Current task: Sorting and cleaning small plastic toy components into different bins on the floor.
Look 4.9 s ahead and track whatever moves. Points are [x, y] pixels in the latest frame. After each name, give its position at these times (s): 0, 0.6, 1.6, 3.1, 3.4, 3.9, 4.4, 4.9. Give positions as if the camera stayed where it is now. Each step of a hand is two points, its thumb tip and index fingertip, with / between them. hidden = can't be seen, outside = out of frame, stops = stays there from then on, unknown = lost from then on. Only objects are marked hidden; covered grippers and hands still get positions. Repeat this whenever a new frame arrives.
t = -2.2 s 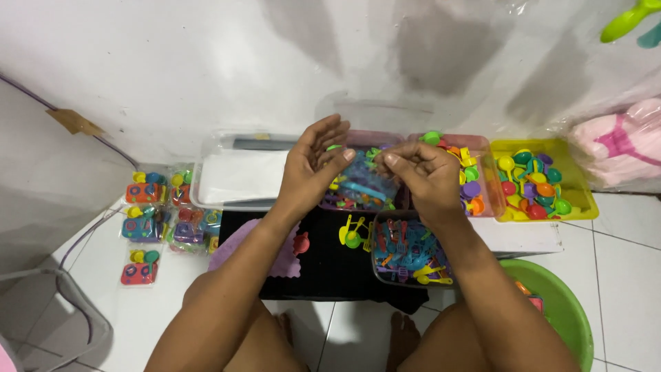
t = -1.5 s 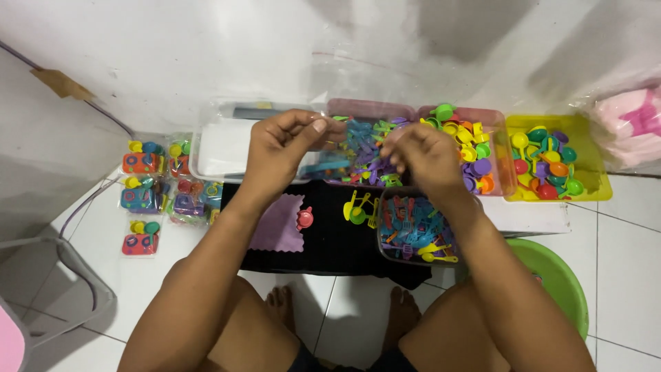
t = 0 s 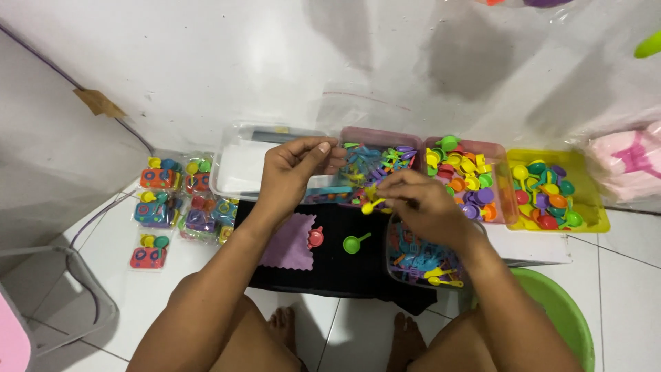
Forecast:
clear plastic bag with blue toy tray: [339, 174] [362, 190] [372, 193] [373, 205] [375, 204] [382, 206] [389, 205] [384, 202]
yellow toy utensil set: [375, 199] [436, 125] [422, 147] [396, 174] [399, 166] [405, 156] stops
left hand: [326, 146]/[336, 141] [361, 164]/[370, 160] [368, 172]/[376, 167] [371, 194]/[378, 175] [372, 201]/[380, 178] [377, 202]/[388, 180] [379, 199]/[386, 180] [378, 195]/[385, 187]
right hand: [386, 203]/[380, 201] [467, 125]/[475, 103] [446, 140]/[453, 123] [411, 167]/[414, 153] [415, 158]/[419, 146] [421, 148]/[427, 137] stops

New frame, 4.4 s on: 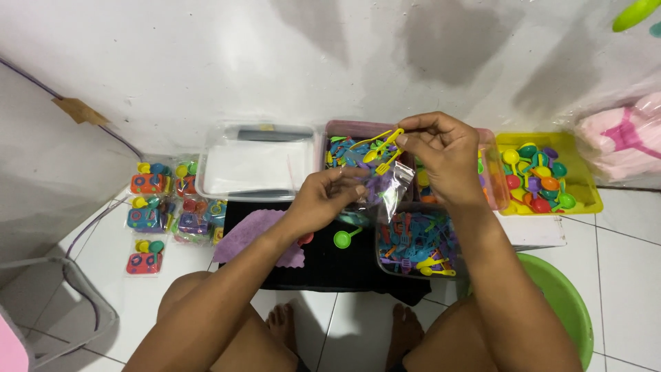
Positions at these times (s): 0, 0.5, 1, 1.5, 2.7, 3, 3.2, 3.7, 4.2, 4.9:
yellow toy utensil set: [381, 149] [380, 149] [380, 154] [379, 159] [378, 156] [379, 158] [378, 159] [378, 160] [379, 159] [374, 172]
left hand: [361, 191]/[367, 172] [360, 187]/[366, 179] [360, 187]/[365, 159] [362, 188]/[364, 159] [360, 189]/[361, 165] [360, 186]/[358, 164] [358, 185]/[356, 164] [358, 183]/[357, 164] [363, 191]/[364, 164] [348, 163]/[363, 168]
right hand: [397, 140]/[403, 125] [398, 139]/[404, 125] [396, 142]/[400, 128] [396, 145]/[395, 132] [394, 144]/[399, 131] [394, 147]/[400, 135] [393, 151]/[398, 139] [395, 150]/[400, 140] [398, 148]/[400, 136] [387, 160]/[381, 146]

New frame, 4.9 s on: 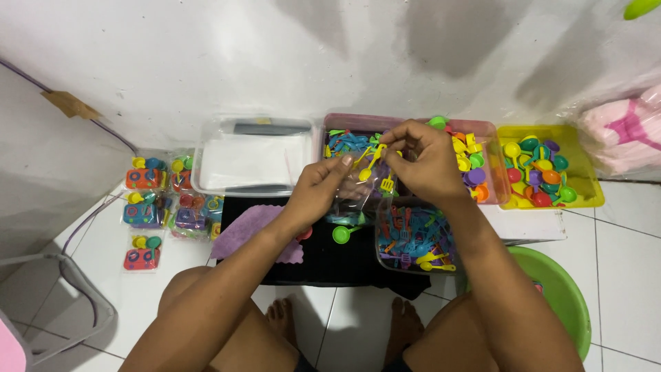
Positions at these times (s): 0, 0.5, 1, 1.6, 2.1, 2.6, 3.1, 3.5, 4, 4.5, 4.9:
clear plastic bag with blue toy tray: [358, 193] [362, 192] [363, 192] [354, 186] [350, 176] [365, 169] [363, 165] [365, 160] [369, 148] stops
yellow toy utensil set: [373, 166] [376, 158] [374, 163] [360, 177] [351, 170] [378, 143] [359, 167] [357, 163] [362, 150] [360, 153] [362, 157]
left hand: [347, 158]/[362, 163] [365, 186]/[360, 162] [362, 188]/[359, 161] [340, 155]/[357, 157] [329, 139]/[349, 135] [359, 209]/[374, 181] [364, 205]/[375, 190] [362, 200]/[368, 179] [361, 189]/[367, 172] [358, 182]/[365, 170] [359, 183]/[367, 174]
right hand: [386, 154]/[380, 140] [393, 142]/[390, 130] [390, 149]/[385, 136] [378, 162]/[369, 160] [364, 165]/[361, 153] [403, 126]/[400, 119] [384, 165]/[382, 143] [386, 158]/[384, 145] [391, 153]/[394, 142] stops

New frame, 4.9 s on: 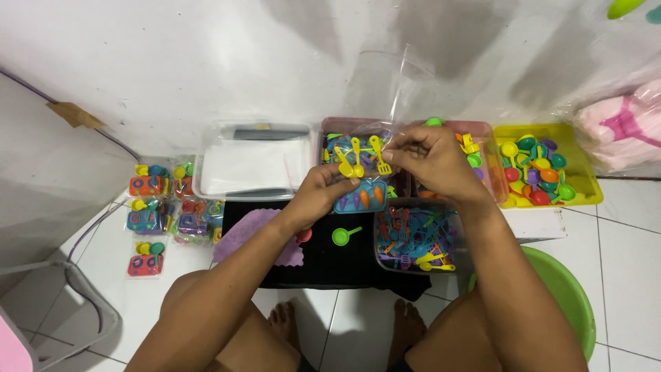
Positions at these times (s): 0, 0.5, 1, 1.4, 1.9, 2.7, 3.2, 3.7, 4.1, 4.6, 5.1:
clear plastic bag with blue toy tray: [369, 152] [366, 147] [339, 125] [353, 146] [350, 146] [348, 144] [346, 146] [346, 146] [341, 147] stops
yellow toy utensil set: [358, 158] [357, 152] [339, 136] [341, 139] [346, 149] [339, 148] [340, 154] [341, 155] [336, 152] [339, 158] [339, 151]
left hand: [356, 184]/[364, 175] [364, 178]/[368, 171] [349, 160]/[350, 154] [345, 157]/[340, 143] [327, 144]/[333, 146] [313, 135]/[317, 128] [321, 136]/[317, 133] [327, 138]/[320, 133] [321, 136]/[313, 133] [331, 142]/[323, 135] [326, 145]/[319, 135]
right hand: [385, 156]/[387, 147] [388, 148]/[388, 142] [380, 172]/[378, 144] [382, 159]/[383, 132] [381, 143]/[387, 126] [383, 137]/[387, 126] [383, 139]/[385, 129] [384, 137]/[385, 129] [387, 140]/[387, 137] stops

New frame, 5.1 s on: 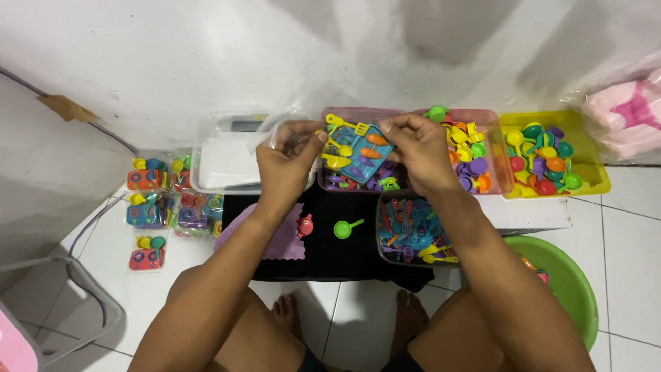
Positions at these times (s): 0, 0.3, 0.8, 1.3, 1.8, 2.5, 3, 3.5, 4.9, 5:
clear plastic bag with blue toy tray: [341, 139] [341, 142] [338, 144] [340, 143] [336, 143] [341, 136] [351, 142] [363, 134] [389, 139] [373, 138]
yellow toy utensil set: [339, 143] [348, 146] [344, 147] [348, 144] [344, 146] [345, 141] [350, 157] [357, 145] [387, 155] [370, 154]
left hand: [326, 137]/[318, 126] [336, 140]/[329, 131] [331, 135]/[324, 130] [333, 132]/[331, 126] [330, 130]/[320, 121] [330, 130]/[335, 130] [340, 136]/[345, 132] [356, 170]/[343, 127] [315, 130]/[361, 150] [304, 133]/[351, 138]
right hand: [385, 128]/[385, 126] [380, 130]/[380, 127] [380, 129]/[376, 130] [383, 129]/[380, 125] [382, 130]/[379, 129] [379, 127]/[374, 129] [370, 146]/[374, 136] [383, 146]/[386, 132] [404, 116]/[403, 113] [407, 113]/[405, 110]

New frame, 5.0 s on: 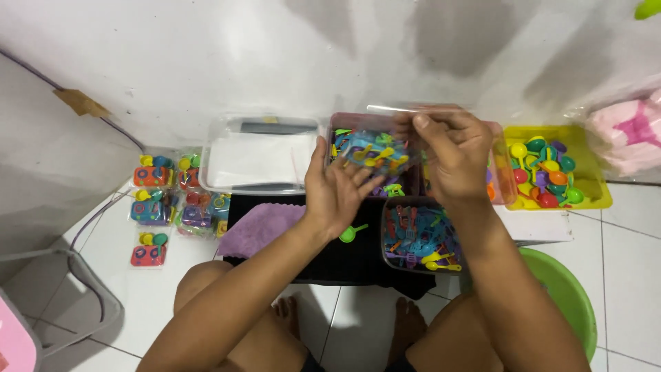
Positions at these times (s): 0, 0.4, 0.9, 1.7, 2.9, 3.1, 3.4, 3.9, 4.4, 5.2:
clear plastic bag with blue toy tray: [384, 143] [382, 151] [355, 177] [338, 171] [333, 176] [342, 178] [365, 181] [360, 180] stops
yellow toy utensil set: [380, 158] [372, 170] hidden hidden hidden hidden hidden hidden hidden hidden
small green toy pan: [348, 235] [348, 235] [348, 235] [348, 235] [334, 232] [397, 154] [417, 132] [386, 156] [378, 160] [377, 164]
left hand: [315, 134]/[361, 141] [376, 174]/[331, 131] [352, 170]/[360, 143] [330, 147]/[339, 138] [334, 148]/[341, 142] [340, 153]/[347, 146] [359, 161]/[367, 156] [361, 163]/[368, 160] [354, 156]/[362, 155] [363, 163]/[361, 152]
right hand: [420, 119]/[417, 116] [414, 120]/[397, 118] [347, 174]/[343, 134] [376, 200]/[378, 202] [343, 229]/[337, 226] [407, 154]/[417, 136] [424, 134]/[433, 128] [390, 154]/[387, 147] [375, 175]/[378, 147] [387, 165]/[380, 152]

